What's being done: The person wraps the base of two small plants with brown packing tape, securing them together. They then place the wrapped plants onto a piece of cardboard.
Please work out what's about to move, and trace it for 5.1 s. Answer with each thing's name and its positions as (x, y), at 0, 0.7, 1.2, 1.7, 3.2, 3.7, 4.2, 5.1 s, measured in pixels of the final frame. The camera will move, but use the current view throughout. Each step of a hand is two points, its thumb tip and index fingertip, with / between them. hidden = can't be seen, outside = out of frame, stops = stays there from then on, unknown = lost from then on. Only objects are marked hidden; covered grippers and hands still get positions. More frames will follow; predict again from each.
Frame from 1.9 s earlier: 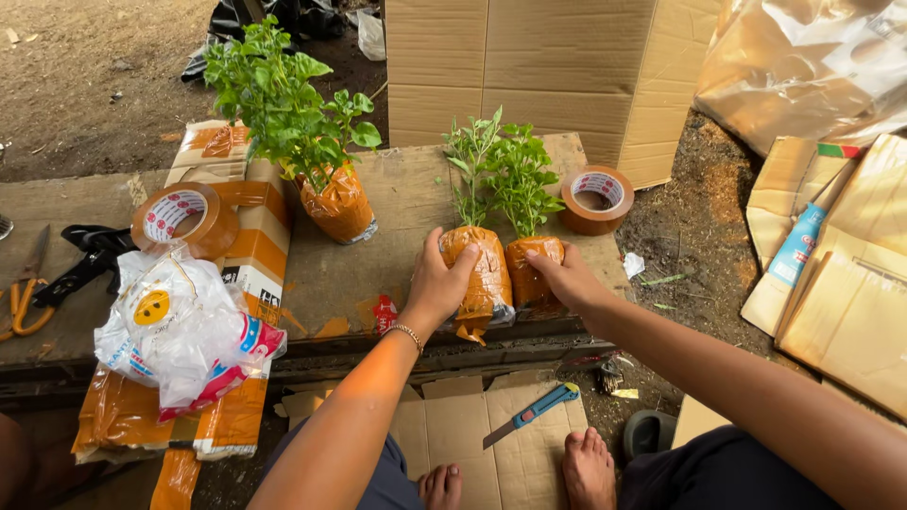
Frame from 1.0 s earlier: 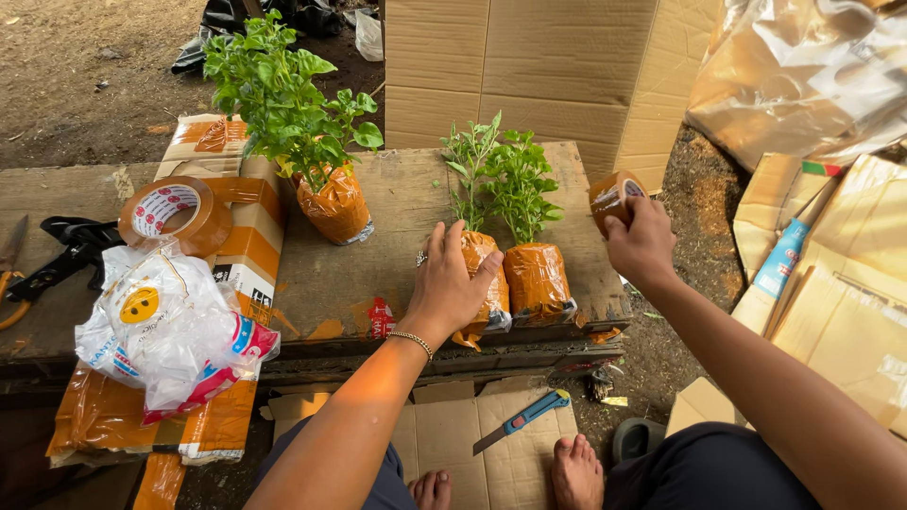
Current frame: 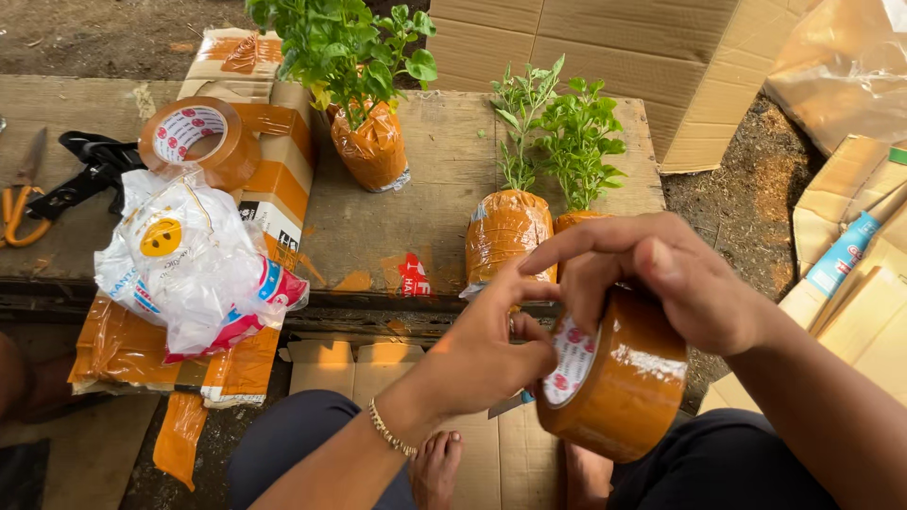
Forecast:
brown packing tape roll: (612, 373) (510, 275) (552, 208) (517, 211) (535, 219) stops
left hand: (567, 358)/(559, 289) (487, 244)/(477, 223) (468, 212)/(481, 200) (503, 219)/(529, 204) (535, 238)/(549, 212) (541, 242)/(557, 219) (535, 243)/(550, 221) (542, 253)/(559, 227)
right hand: (647, 251)/(534, 264) (578, 320)/(528, 278) (575, 287)/(555, 233) (544, 283)/(520, 233) (567, 263)/(537, 242) (573, 263)/(543, 240) (569, 271)/(541, 246) (582, 266)/(546, 243)

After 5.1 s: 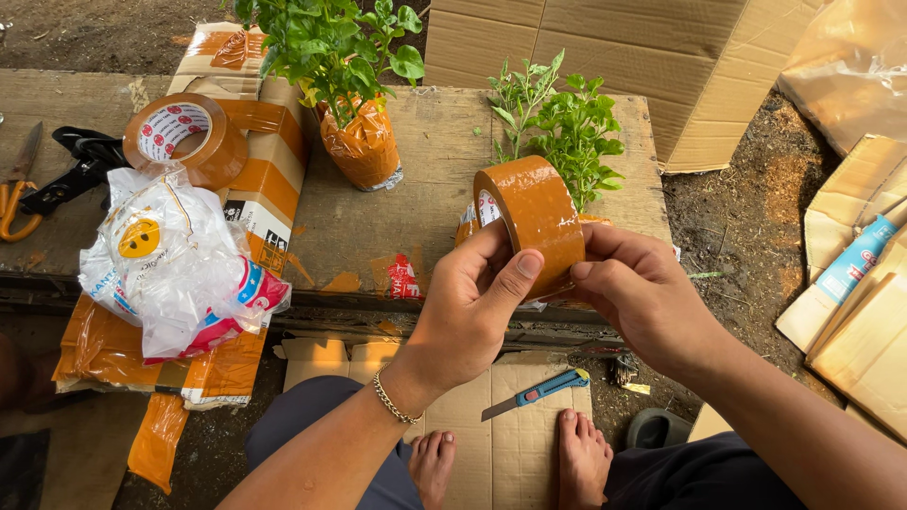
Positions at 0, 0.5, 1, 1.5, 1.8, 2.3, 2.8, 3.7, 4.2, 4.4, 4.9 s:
right hand: (579, 269)/(543, 244) (579, 273)/(541, 249) (589, 263)/(548, 244) (584, 271)/(545, 245) (586, 273)/(545, 245) (585, 281)/(543, 242) (565, 272)/(539, 246) (580, 276)/(546, 239) (581, 271)/(546, 248) (583, 271)/(549, 247) (597, 255)/(554, 241)

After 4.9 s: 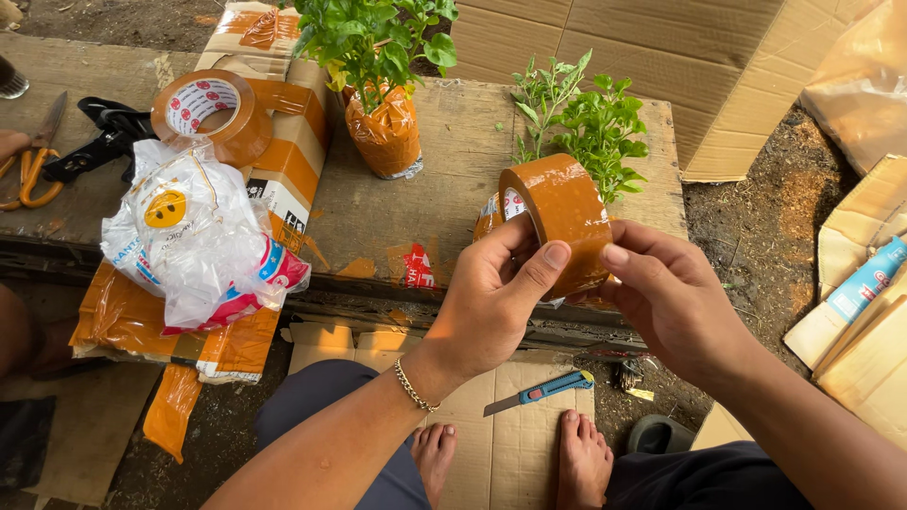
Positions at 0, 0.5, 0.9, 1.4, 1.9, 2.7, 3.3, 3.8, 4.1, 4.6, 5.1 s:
brown packing tape roll: (556, 225) (555, 226) (557, 227) (554, 228) (556, 245) (616, 254) (600, 252) (601, 269) (611, 278) stops
left hand: (558, 248)/(577, 227) (556, 248)/(577, 230) (553, 244)/(575, 225) (550, 245)/(572, 226) (491, 213)/(554, 210) (558, 258)/(556, 230) (532, 248)/(536, 240) (546, 265)/(545, 263) (557, 268)/(555, 269) (559, 270)/(559, 273) (564, 276)/(564, 279)
right hand: (615, 253)/(572, 237) (609, 275)/(569, 241) (627, 276)/(574, 248) (608, 273)/(575, 244) (584, 305)/(577, 256) (618, 288)/(621, 242) (593, 297)/(595, 252) (626, 295)/(606, 251) (643, 299)/(614, 260) (635, 288)/(606, 257) (640, 286)/(608, 259)

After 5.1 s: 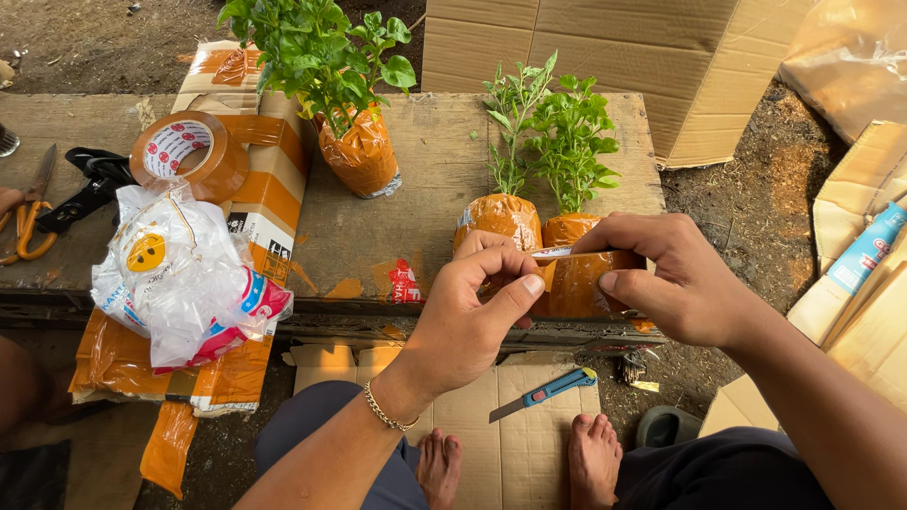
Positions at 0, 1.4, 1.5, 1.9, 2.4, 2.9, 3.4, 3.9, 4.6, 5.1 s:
brown packing tape roll: (584, 282) (578, 283) (577, 284) (606, 291) (586, 307) (590, 229) (561, 267) (537, 288) (591, 243) (628, 234)
left hand: (536, 281)/(538, 284) (520, 271)/(526, 281) (516, 271)/(525, 278) (510, 265)/(528, 274) (532, 277)/(527, 264) (468, 217)/(483, 209) (421, 177)/(461, 229) (417, 175)/(448, 239) (399, 176)/(429, 220) (406, 174)/(432, 221)
right hand: (613, 283)/(582, 259) (574, 287)/(576, 257) (567, 285)/(574, 262) (562, 287)/(583, 273) (566, 315)/(543, 282) (735, 252)/(616, 210) (654, 242)/(589, 275) (569, 280)/(570, 296) (581, 193)/(591, 210) (589, 188)/(619, 201)

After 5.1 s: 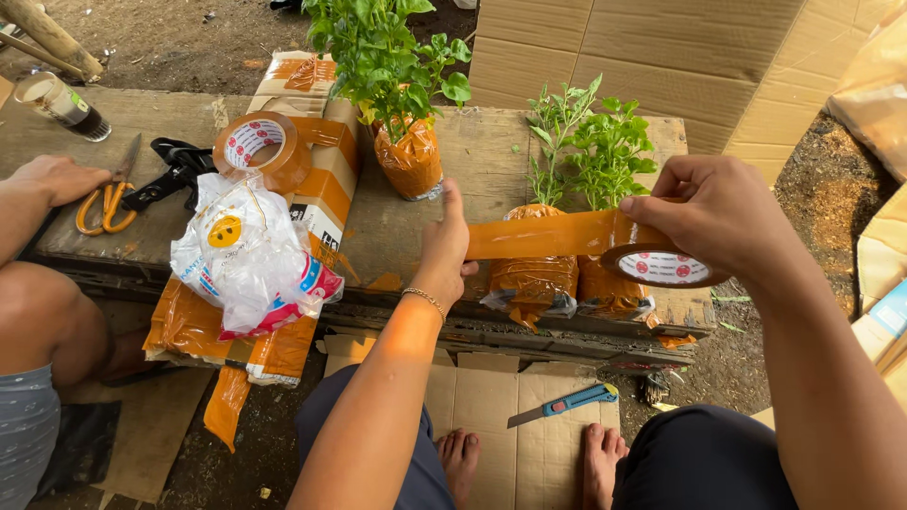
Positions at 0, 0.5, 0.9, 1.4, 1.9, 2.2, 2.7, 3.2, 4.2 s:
brown packing tape roll: (663, 252) (661, 257) (656, 254) (657, 256) (655, 261) (653, 261) (649, 260) stops
left hand: (452, 181)/(471, 226) (508, 219)/(482, 233) (506, 215)/(479, 229) (508, 214)/(478, 228) (509, 224)/(478, 235) (510, 228)/(479, 242) (491, 233)/(477, 254) (467, 244)/(452, 240) (556, 261)/(502, 196)
right hand: (628, 205)/(656, 220) (629, 205)/(655, 221) (625, 205)/(652, 220) (626, 204)/(652, 220) (623, 209)/(646, 223) (622, 211)/(646, 228) (617, 207)/(638, 220) (612, 206)/(633, 224) (626, 206)/(649, 228)

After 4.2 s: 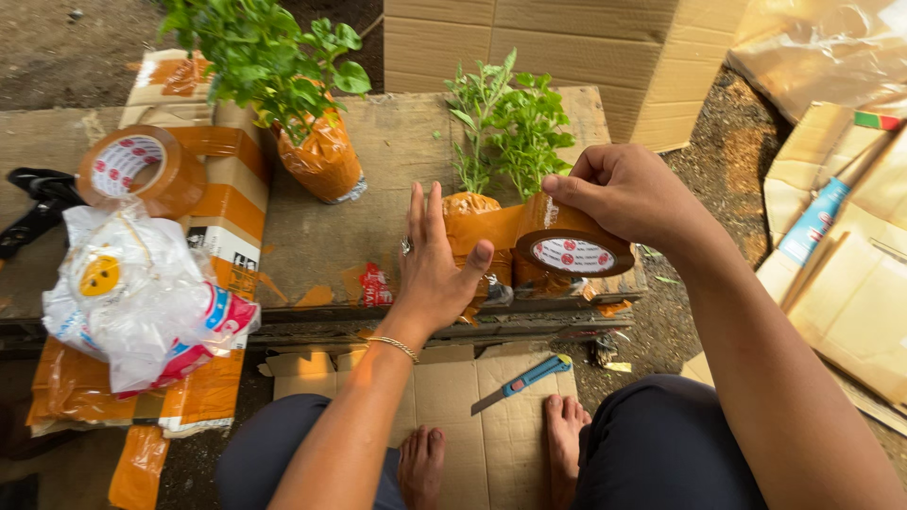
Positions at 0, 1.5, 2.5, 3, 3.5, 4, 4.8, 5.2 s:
brown packing tape roll: (574, 238) (701, 222) (676, 248) (675, 250) (667, 276) (669, 277) (664, 283) (651, 287)
left hand: (488, 249)/(427, 188) (541, 307)/(489, 174) (550, 302)/(556, 168) (548, 302)/(558, 170) (543, 311)/(565, 185) (542, 325)/(576, 198) stops
right hand: (547, 185)/(574, 202) (651, 164)/(677, 169) (627, 211)/(643, 178) (629, 208)/(646, 176) (625, 240)/(640, 211) (627, 237)/(643, 212) (624, 250)/(636, 219) (613, 259)/(624, 224)

